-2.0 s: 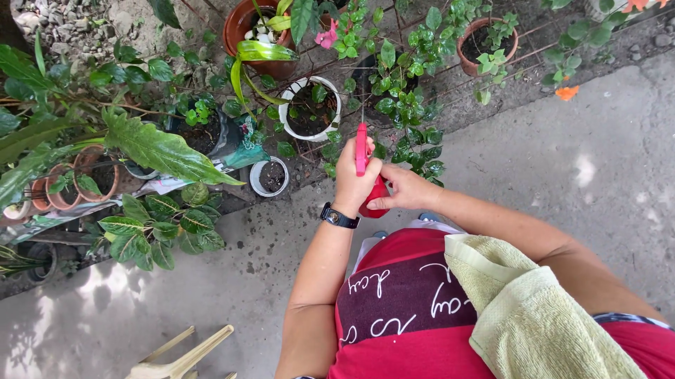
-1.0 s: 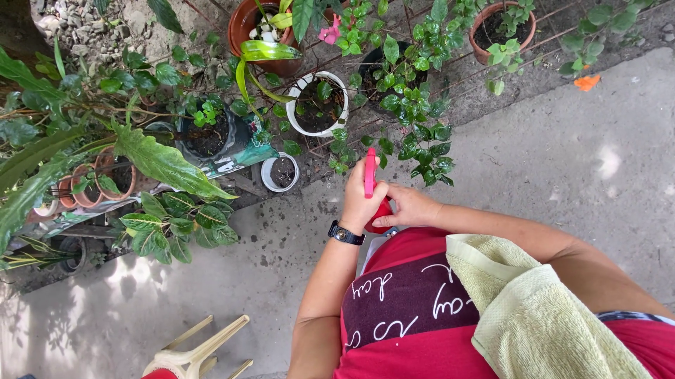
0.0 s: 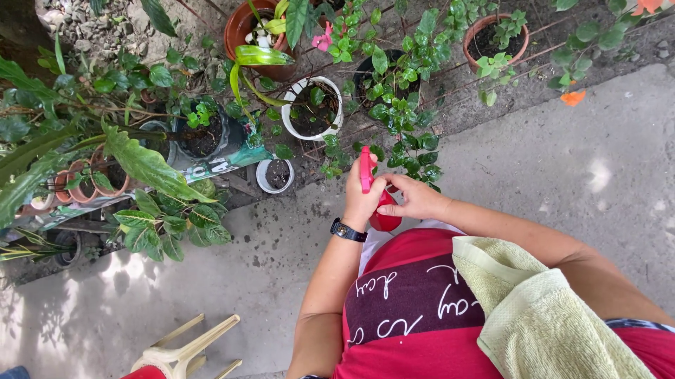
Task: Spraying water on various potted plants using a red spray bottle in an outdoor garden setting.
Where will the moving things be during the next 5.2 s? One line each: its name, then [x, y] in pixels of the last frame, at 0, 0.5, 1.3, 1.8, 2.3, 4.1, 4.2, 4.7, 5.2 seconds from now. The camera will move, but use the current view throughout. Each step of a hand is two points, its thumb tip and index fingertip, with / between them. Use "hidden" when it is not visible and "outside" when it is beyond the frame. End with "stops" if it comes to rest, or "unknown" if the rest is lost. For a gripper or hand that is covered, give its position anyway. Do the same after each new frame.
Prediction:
red spray bottle: [380, 200] [355, 182] [327, 144] [325, 141] [324, 140] [334, 133] [337, 136] [337, 141] [329, 170]
left hand: [380, 178]/[372, 156] [353, 160]/[343, 142] [328, 124]/[319, 109] [324, 124]/[317, 110] [325, 122]/[316, 107] [335, 112]/[330, 100] [339, 114]/[334, 102] [342, 122]/[336, 106] [331, 152]/[325, 139]
right hand: [380, 212]/[378, 177] [378, 174]/[377, 155] [331, 54]/[334, 48] [311, 13]/[331, 6] [307, 9]/outside unknown

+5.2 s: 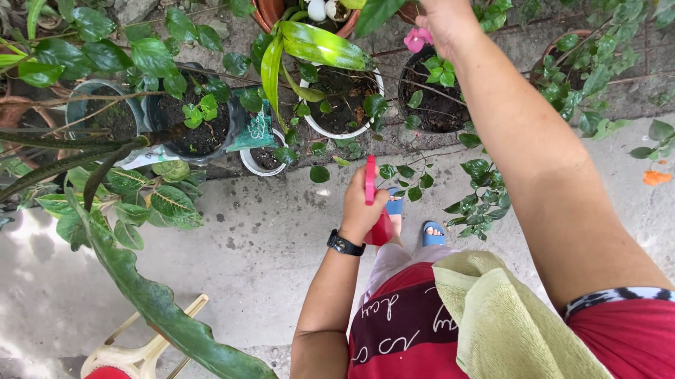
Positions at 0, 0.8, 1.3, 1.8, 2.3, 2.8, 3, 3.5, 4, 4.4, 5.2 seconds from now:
red spray bottle: [377, 213] [397, 247] [424, 270] [417, 297] [458, 315] [459, 312] [454, 311] [439, 309] [442, 314] [452, 307] [512, 298]
left hand: [384, 190]/[376, 168] [408, 226]/[404, 208] [440, 250]/[436, 225] [430, 273]/[424, 253] [474, 296]/[471, 273] [475, 292]/[472, 268] [469, 291]/[466, 263] [455, 289]/[450, 266] [459, 295]/[456, 268] [471, 288]/[466, 267] [550, 310]/[520, 242]

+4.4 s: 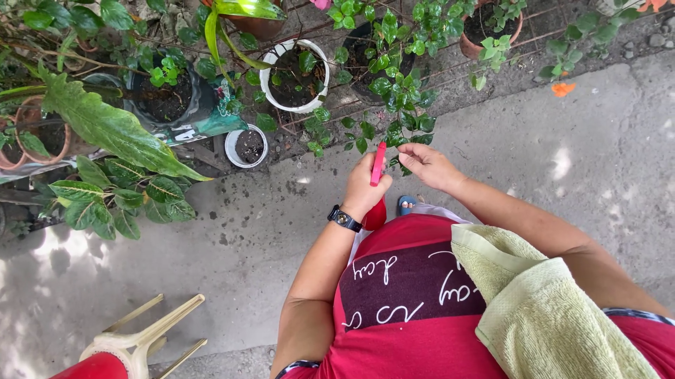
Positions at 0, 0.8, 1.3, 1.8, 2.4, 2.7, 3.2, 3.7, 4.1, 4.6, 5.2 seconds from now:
red spray bottle: [376, 197] [425, 180] [447, 174] [449, 174] [452, 170] [457, 176] [459, 174] [458, 169] [462, 169] [452, 169] [408, 179]
left hand: [387, 175]/[382, 159] [448, 174]/[420, 127] [449, 182]/[431, 148] [448, 187]/[435, 160] [447, 185]/[436, 159] [450, 186]/[440, 163] [451, 186]/[445, 164] [453, 187]/[445, 158] [454, 188]/[445, 159] [449, 187]/[440, 161] [404, 187]/[400, 170]
right hand: [401, 158]/[399, 149] [411, 170]/[419, 132] [436, 143]/[440, 135] [437, 142]/[440, 139] [444, 138]/[445, 134] [443, 142]/[442, 140] [440, 138]/[443, 136] [445, 131]/[447, 128] [451, 129]/[451, 127] [443, 130]/[447, 126] [396, 144]/[407, 142]

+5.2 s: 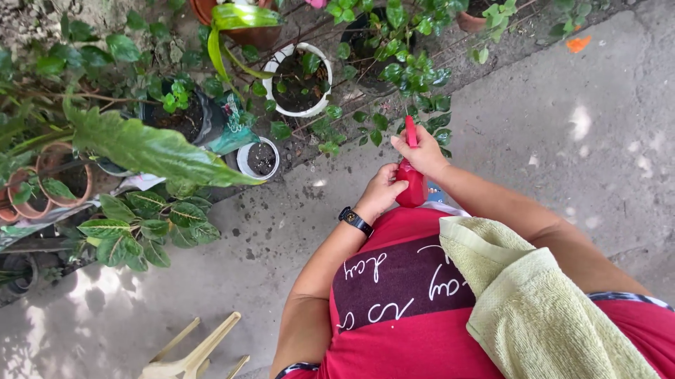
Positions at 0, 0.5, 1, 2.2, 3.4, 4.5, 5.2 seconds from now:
red spray bottle: [410, 172] [391, 170] [386, 165] [389, 171] [394, 175] stops
left hand: [407, 180]/[401, 164] [388, 184]/[383, 165] [384, 182]/[378, 161] [384, 187]/[378, 165] [386, 190]/[383, 168] stops
right hand: [393, 139]/[403, 135] [375, 136]/[383, 134] [373, 134]/[382, 128] [376, 141]/[385, 136] [382, 135]/[389, 137] [385, 139]/[394, 140] [380, 143]/[392, 140]

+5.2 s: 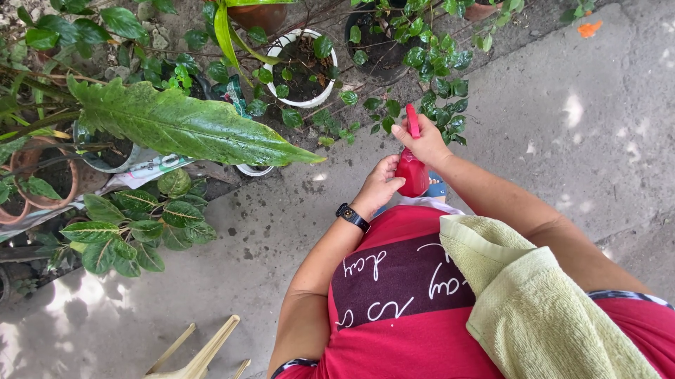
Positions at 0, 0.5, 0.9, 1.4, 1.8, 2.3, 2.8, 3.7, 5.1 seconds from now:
red spray bottle: [412, 161] [410, 163] [410, 165] [410, 165] [413, 167] [434, 170] [471, 156] [535, 159] [544, 132]
left hand: [404, 179]/[399, 156] [403, 180]/[397, 158] [403, 181]/[397, 159] [402, 181]/[399, 160] [405, 181]/[401, 160] [424, 186]/[423, 163] [461, 176]/[457, 150] [529, 174]/[520, 151] [534, 150]/[530, 117]
right hand: [394, 129]/[405, 126] [393, 132]/[404, 129] [397, 129]/[407, 132] [399, 125]/[410, 132] [397, 134]/[408, 129] [418, 139]/[425, 128] [451, 127]/[459, 112] [513, 131]/[518, 117] [524, 86]/[530, 80]

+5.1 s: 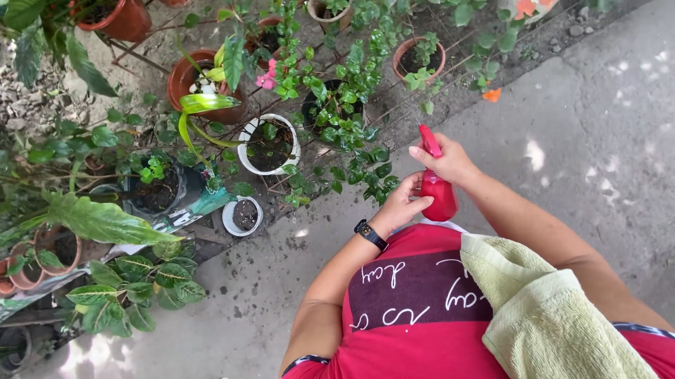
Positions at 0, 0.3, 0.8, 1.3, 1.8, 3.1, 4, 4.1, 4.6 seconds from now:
red spray bottle: [437, 183] [415, 170] [396, 151] [394, 147] [393, 149] [397, 150] [401, 159] [401, 160] [399, 163]
left hand: [431, 198]/[428, 171] [411, 190]/[406, 163] [397, 178]/[386, 144] [396, 174]/[383, 140] [394, 175]/[383, 142] [399, 172]/[388, 144] [402, 176]/[393, 151] stops
right hand: [412, 150]/[420, 144] [388, 149]/[395, 133] [366, 124]/[374, 109] [361, 116]/[371, 104] [359, 118]/[369, 108] [370, 119]/[380, 109] [375, 129]/[385, 117] stops

